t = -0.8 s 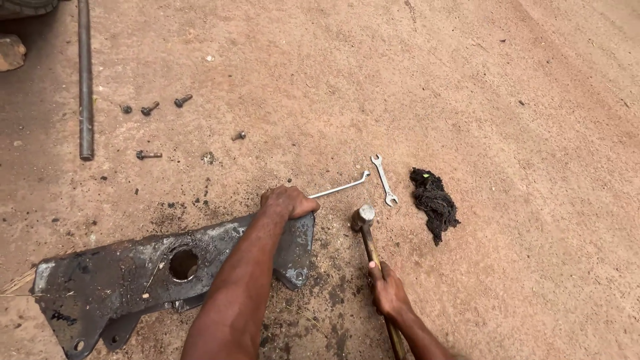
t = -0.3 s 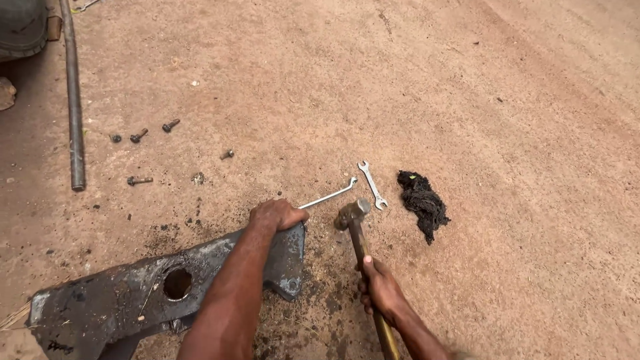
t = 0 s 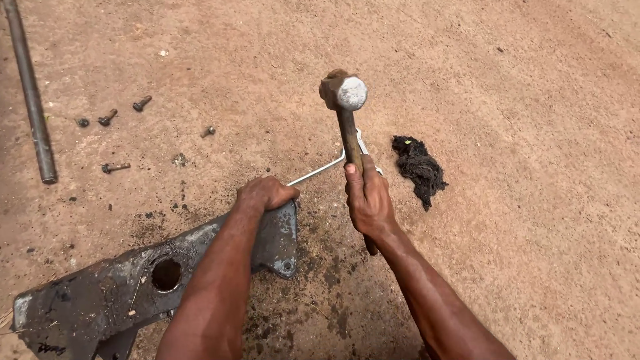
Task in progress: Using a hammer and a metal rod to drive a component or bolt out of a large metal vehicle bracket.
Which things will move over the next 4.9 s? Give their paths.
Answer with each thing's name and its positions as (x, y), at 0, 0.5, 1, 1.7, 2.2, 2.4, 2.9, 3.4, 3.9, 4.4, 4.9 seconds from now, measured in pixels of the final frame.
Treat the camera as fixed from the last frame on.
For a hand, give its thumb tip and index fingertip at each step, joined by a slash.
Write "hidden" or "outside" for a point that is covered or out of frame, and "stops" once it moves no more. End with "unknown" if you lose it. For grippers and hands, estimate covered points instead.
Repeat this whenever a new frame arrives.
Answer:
wooden-handled hammer: (352, 148) (374, 239) (336, 251) (336, 251) (336, 251) (336, 251) (358, 259) (306, 65) (372, 202) (334, 168) (355, 232)
long offset ring spanner: (311, 174) (311, 177) (291, 179) (287, 160) (303, 166) (308, 173) (310, 171) (298, 170) (299, 163) (301, 172) (297, 175)
left hand: (298, 195)/(279, 202) (295, 200)/(277, 205) (270, 201)/(257, 205) (275, 194)/(261, 199) (289, 193)/(272, 195) (299, 204)/(285, 206) (301, 207)/(281, 206) (290, 203)/(270, 200) (283, 198)/(268, 200) (286, 199)/(266, 202) (283, 200)/(269, 209)
right hand: (353, 172)/(347, 172) (368, 247)/(372, 251) (286, 184)/(286, 173) (280, 168)/(285, 170) (301, 188)/(295, 172) (349, 238)/(359, 219) (360, 265)/(363, 267) (369, 101)/(348, 89) (373, 193)/(376, 209) (346, 172)/(348, 179) (355, 234)/(367, 227)

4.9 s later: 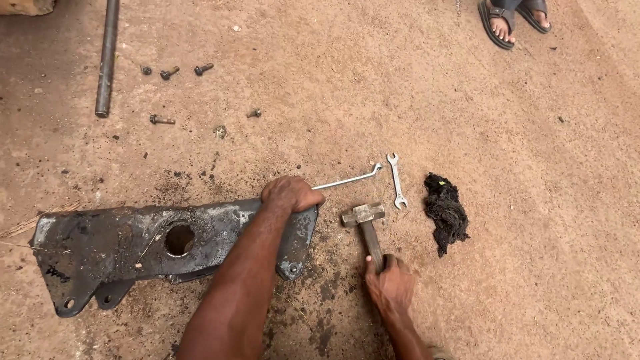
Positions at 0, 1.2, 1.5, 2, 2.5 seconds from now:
right hand: (372, 257)/(385, 254) (328, 178)/(328, 177) (327, 174)/(329, 179) (342, 188)/(340, 172) (378, 262)/(390, 266)

